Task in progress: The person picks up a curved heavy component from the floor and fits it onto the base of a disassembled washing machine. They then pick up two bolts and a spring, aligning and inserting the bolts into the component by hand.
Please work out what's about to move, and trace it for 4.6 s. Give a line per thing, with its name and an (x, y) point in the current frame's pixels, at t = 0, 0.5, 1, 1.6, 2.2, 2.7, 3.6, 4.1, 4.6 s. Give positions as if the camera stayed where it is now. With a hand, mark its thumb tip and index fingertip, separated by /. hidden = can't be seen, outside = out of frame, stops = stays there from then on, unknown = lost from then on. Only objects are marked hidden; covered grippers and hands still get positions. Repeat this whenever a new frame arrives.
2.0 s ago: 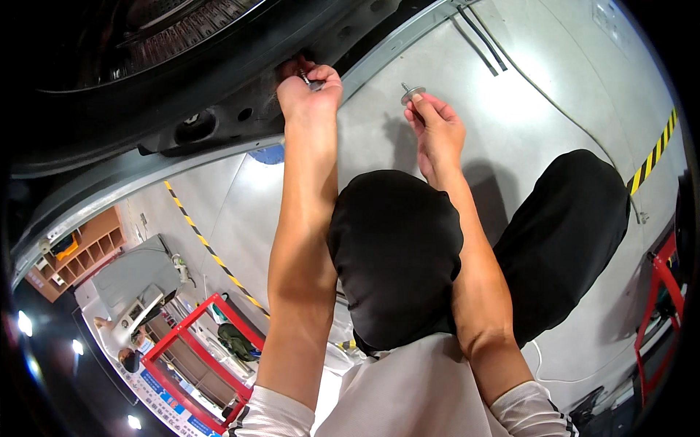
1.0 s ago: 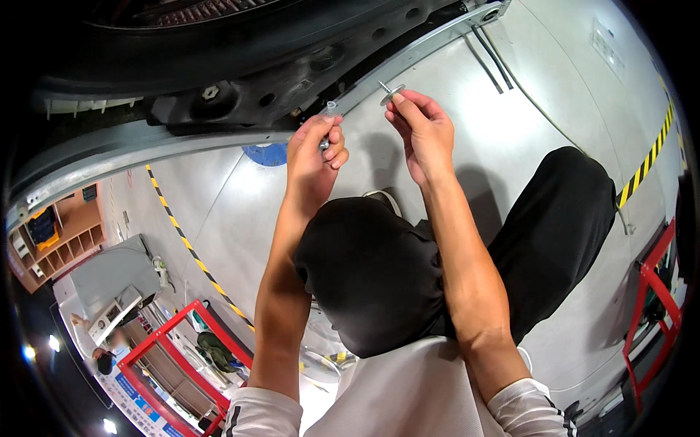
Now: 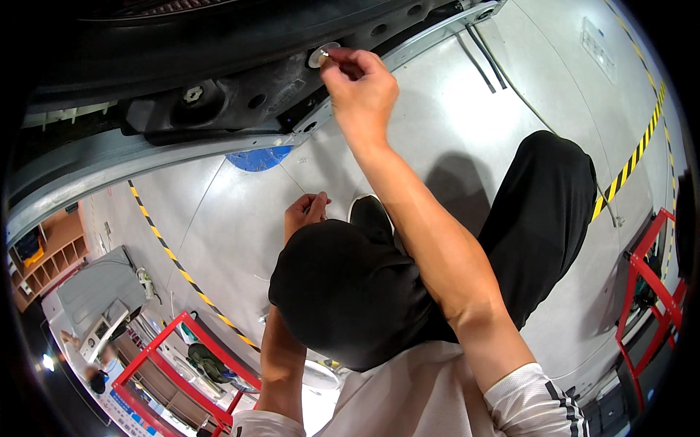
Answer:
bolt with large washer: (324, 55) (318, 53) (322, 52) (309, 56) stops
bolt with large washer: hidden hidden (285, 188) (266, 171) (244, 145) (228, 138) (204, 104) stops
left hand: (323, 194)/(328, 205) (316, 186)/(322, 195) (270, 171)/(291, 154) (228, 154)/(268, 127) (240, 161)/(235, 144) (222, 160)/(213, 148) (210, 148)/(193, 125) (216, 158)/(201, 133) (218, 158)/(202, 131)
right hand: (328, 63)/(333, 57) (319, 54)/(326, 53) (322, 55)/(323, 64) (297, 156)/(301, 141) (252, 135)/(248, 124) (243, 153)/(240, 136) (225, 120)/(225, 106) (216, 112)/(227, 107) (213, 108)/(217, 117)

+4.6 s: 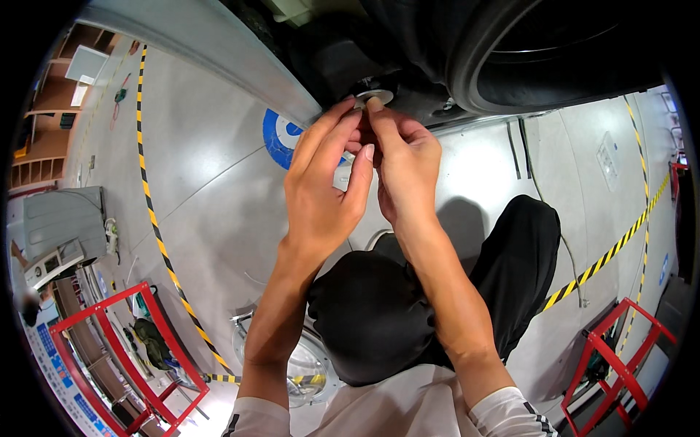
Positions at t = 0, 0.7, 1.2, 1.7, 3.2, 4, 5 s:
bolt with large washer: (374, 97) (371, 94) (369, 95) (390, 142) (448, 161) (423, 144) (368, 94)
left hand: (356, 147)/(357, 115) (361, 151)/(356, 116) (363, 149)/(352, 113) (366, 127)/(359, 102) (365, 92)/(362, 89) (356, 106)/(371, 109) (350, 123)/(346, 109)
right hand: (376, 103)/(364, 111) (377, 94)/(353, 119) (384, 92)/(349, 116) (396, 146)/(366, 162) (454, 167)/(419, 180) (427, 152)/(399, 165) (369, 99)/(360, 120)

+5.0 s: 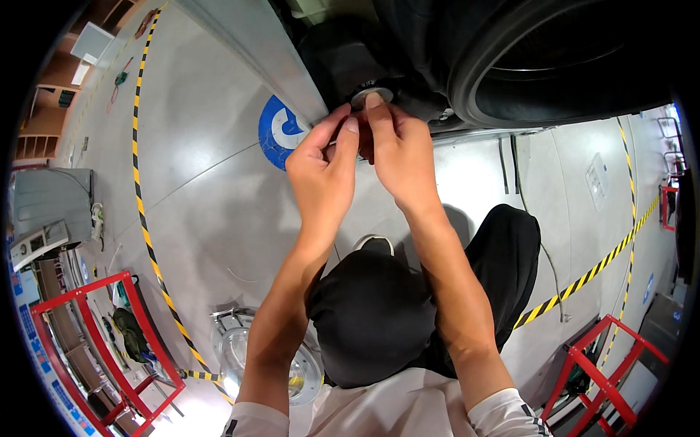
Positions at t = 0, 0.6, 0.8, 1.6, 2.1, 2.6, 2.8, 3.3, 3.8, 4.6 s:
small metal spring: hidden hidden hidden hidden (333, 181) (333, 181) (333, 181) (332, 180) (461, 224) (623, 273)
left hand: (352, 123)/(348, 110) (356, 136)/(356, 115) (347, 139)/(346, 124) (329, 144)/(328, 129) (321, 155)/(318, 140) (310, 181)/(311, 173) (314, 189)/(314, 184) (335, 184)/(335, 175) (452, 225)/(459, 217) (607, 273)/(623, 257)
right hand: (372, 102)/(360, 122) (379, 97)/(358, 122) (386, 95)/(353, 114) (381, 95)/(355, 116) (377, 95)/(354, 111) (378, 97)/(353, 114) (382, 93)/(358, 111) (483, 194)/(471, 198) (479, 238)/(484, 212) (608, 284)/(611, 275)

